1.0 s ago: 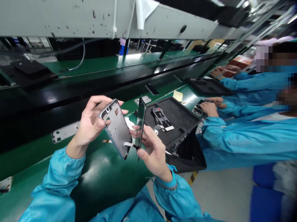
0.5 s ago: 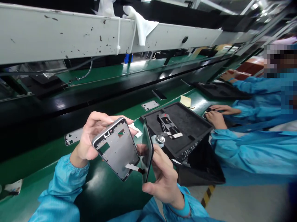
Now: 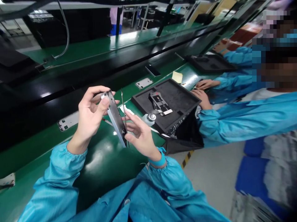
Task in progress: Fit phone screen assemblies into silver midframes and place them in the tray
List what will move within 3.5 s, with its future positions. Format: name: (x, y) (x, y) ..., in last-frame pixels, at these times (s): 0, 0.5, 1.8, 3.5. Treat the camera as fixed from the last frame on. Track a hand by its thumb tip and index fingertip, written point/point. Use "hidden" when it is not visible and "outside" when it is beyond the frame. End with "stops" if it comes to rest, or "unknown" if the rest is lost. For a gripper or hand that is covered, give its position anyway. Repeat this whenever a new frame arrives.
silver phone midframe: (115, 119) (109, 115) (105, 115) (129, 80)
black phone screen assembly: (124, 117) (112, 110) (107, 113) (129, 79)
left hand: (110, 96)/(108, 90) (103, 91)/(101, 88) (80, 81)/(100, 86) (132, 64)/(127, 64)
right hand: (127, 138)/(123, 110) (110, 131)/(110, 107) (127, 125)/(119, 137) (156, 111)/(162, 99)

